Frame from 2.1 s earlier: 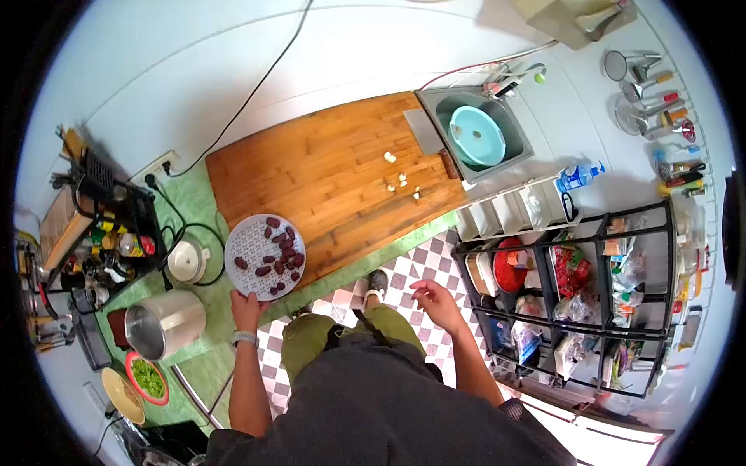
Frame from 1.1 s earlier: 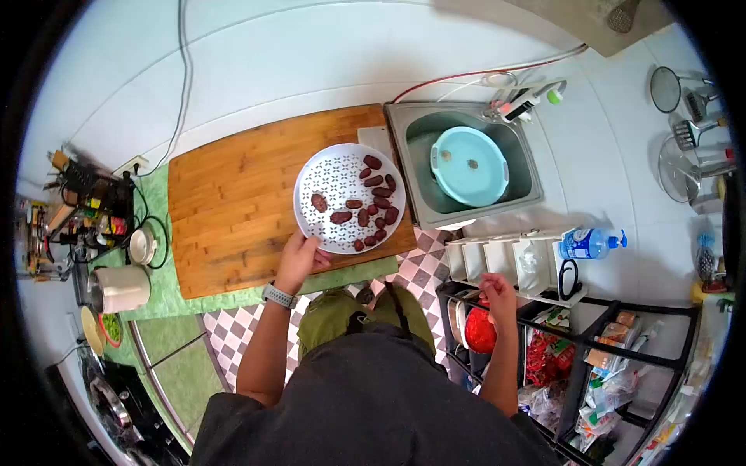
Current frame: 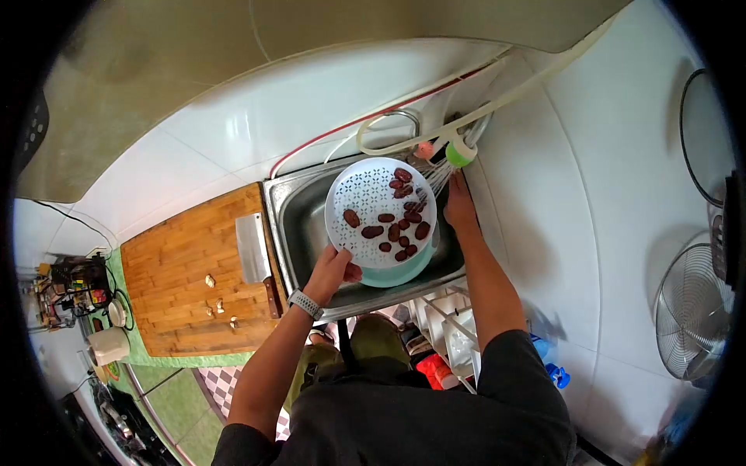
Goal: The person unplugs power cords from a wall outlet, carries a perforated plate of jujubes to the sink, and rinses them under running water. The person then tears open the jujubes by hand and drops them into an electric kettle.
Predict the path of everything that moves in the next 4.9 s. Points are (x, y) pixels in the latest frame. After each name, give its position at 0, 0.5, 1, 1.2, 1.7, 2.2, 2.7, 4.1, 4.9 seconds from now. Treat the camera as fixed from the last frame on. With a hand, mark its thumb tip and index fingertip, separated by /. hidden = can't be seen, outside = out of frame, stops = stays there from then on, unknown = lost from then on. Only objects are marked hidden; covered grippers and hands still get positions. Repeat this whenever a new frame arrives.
white perforated plate: (381, 213) (400, 205) (426, 196) (419, 210) (385, 226) (393, 222) (394, 195) (414, 199) (407, 198)
left hand: (346, 251)/(353, 251) (369, 241)/(373, 239) (391, 225)/(394, 225) (382, 238)/(386, 240) (347, 261)/(352, 260) (354, 254)/(359, 252) (368, 235)/(373, 230) (382, 230)/(388, 226) (376, 231)/(380, 225)
right hand: (453, 193)/(451, 175) (467, 204)/(466, 193) (470, 217)/(470, 208) (460, 232)/(462, 223) (424, 251)/(432, 236) (436, 246)/(446, 222) (437, 229)/(444, 200) (423, 209)/(422, 198) (423, 228)/(409, 191)

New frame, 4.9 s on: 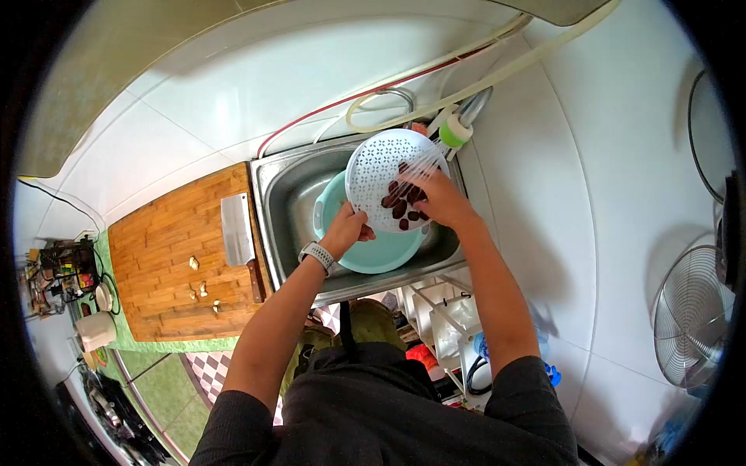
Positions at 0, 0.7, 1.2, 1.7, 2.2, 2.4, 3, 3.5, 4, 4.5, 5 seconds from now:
white perforated plate: (397, 181) (386, 170) (382, 166) (380, 164) (388, 168) (394, 176) (410, 184) (410, 180) (401, 179) (392, 179) (390, 182)
left hand: (363, 214)/(369, 208) (356, 204)/(361, 201) (348, 201)/(353, 202) (347, 199)/(352, 202) (356, 207)/(362, 207) (361, 213)/(365, 210) (373, 217)/(377, 216) (377, 215)/(381, 212) (367, 214)/(372, 212) (362, 217)/(368, 214) (363, 220)/(368, 213)
right hand: (414, 213)/(400, 173) (400, 203)/(397, 160) (393, 193)/(399, 155) (397, 203)/(394, 157) (399, 202)/(390, 173) (404, 192)/(402, 168) (404, 223)/(401, 183) (394, 205)/(389, 181) (416, 203)/(411, 180) (405, 200)/(402, 180) (394, 219)/(388, 202)

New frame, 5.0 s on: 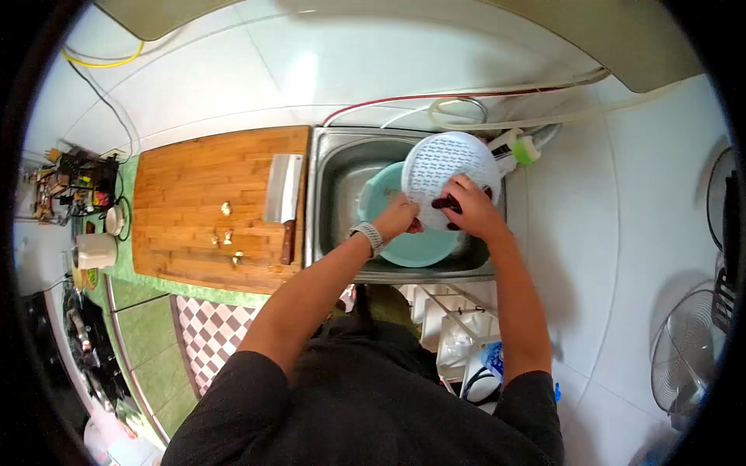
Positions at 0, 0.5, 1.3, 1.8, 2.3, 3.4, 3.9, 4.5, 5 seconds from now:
white perforated plate: (451, 181) (453, 181) (448, 183) (445, 183) (441, 182) (369, 211) (317, 185) (274, 169) (274, 169)
dark red jujube: hidden hidden hidden (468, 186) (475, 185) (405, 222) (352, 212) (277, 175) (271, 176)
left hand: (418, 209)/(423, 204) (415, 206)/(418, 202) (412, 211)/(415, 209) (410, 214)/(413, 204) (403, 211)/(407, 203) (340, 246)/(347, 239) (293, 217)/(302, 215) (259, 198)/(251, 193) (271, 189)/(263, 160)
right hand: (448, 215)/(447, 198) (441, 225)/(451, 192) (477, 187)/(478, 172) (466, 197)/(473, 177) (465, 191)/(474, 177) (399, 229)/(404, 212) (346, 221)/(351, 203) (277, 185)/(284, 169) (279, 181)/(280, 166)

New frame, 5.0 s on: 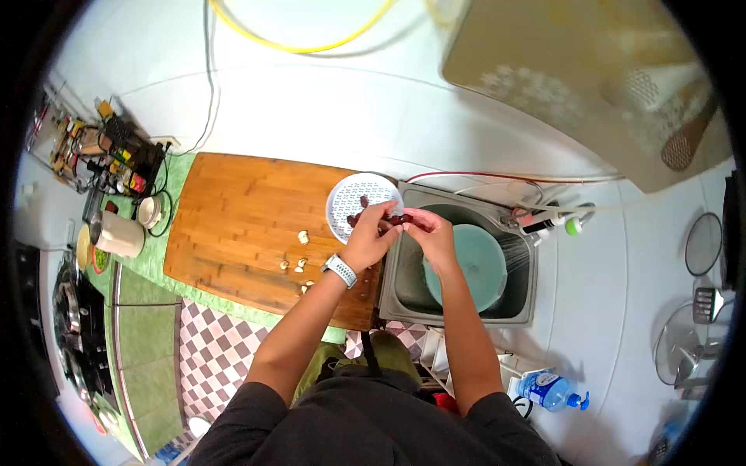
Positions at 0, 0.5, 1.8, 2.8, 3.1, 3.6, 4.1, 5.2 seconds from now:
dark red jujube: (399, 219) (481, 246) (104, 398) (71, 274) (73, 260) (70, 255) (70, 263) (68, 262)
left hand: (399, 231)/(394, 204) (483, 251)/(482, 243) (106, 404)/(105, 402) (71, 278)/(70, 278) (71, 262)/(72, 261) (70, 262)/(67, 259) (69, 270)/(67, 268) (66, 265)/(69, 261)
right hand: (406, 225)/(406, 212) (492, 248)/(489, 241) (107, 397)/(101, 390) (70, 271)/(69, 270) (73, 256)/(72, 254) (71, 255)/(72, 252) (71, 261)/(71, 259) (67, 265)/(67, 259)

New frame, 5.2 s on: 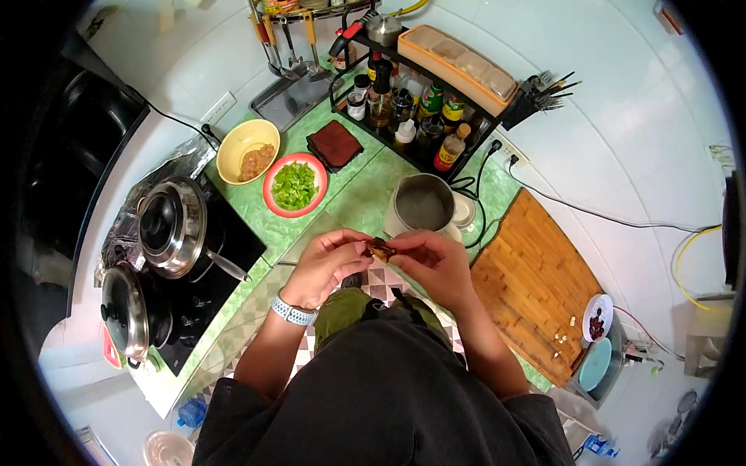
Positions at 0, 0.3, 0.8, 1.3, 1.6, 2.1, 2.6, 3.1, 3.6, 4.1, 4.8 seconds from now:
dark red jujube: (380, 249) (379, 246) (374, 245) (390, 268) (428, 296) (415, 294) (380, 265) (395, 243) (406, 257) (406, 261) (432, 206)
left hand: (360, 246)/(368, 240) (356, 237)/(366, 235) (352, 239)/(361, 236) (366, 271)/(372, 259) (402, 298)/(406, 284) (398, 303)/(401, 289) (363, 273)/(363, 261) (377, 247)/(379, 237) (387, 258)/(391, 248) (388, 264)/(391, 253) (417, 202)/(423, 195)
right hand: (395, 263)/(391, 246) (394, 261)/(393, 248) (388, 258)/(391, 246) (414, 277)/(411, 267) (457, 301)/(452, 290) (475, 305)/(474, 293) (446, 226)/(449, 216) (420, 269)/(429, 256) (421, 280)/(426, 275) (408, 280)/(417, 273) (469, 335)/(481, 325)

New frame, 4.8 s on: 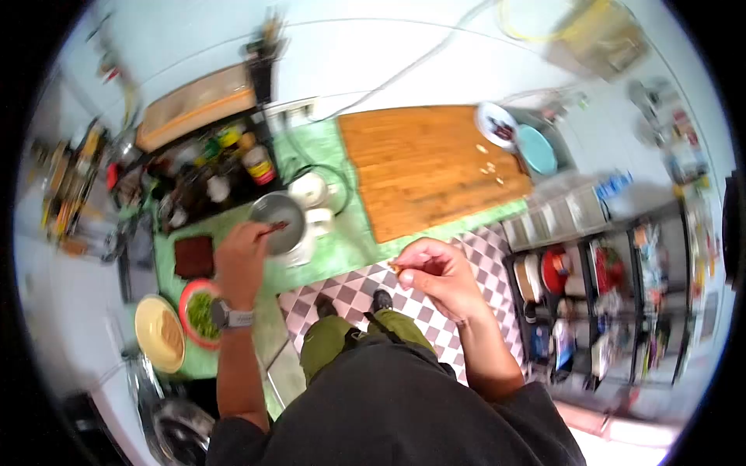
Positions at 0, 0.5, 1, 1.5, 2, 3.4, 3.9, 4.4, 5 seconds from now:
white perforated plate: (497, 125) (497, 125) (497, 125) (497, 125) (497, 125) (497, 125) (495, 123) (469, 134) (422, 174)
left hand: (265, 237)/(262, 227) (310, 235)/(303, 208) (515, 223)/(508, 209) (546, 240)/(546, 237) unknown
right hand: (403, 278)/(401, 261) (541, 275)/(534, 268) (566, 297)/(562, 292) (546, 398)/(547, 394) unknown

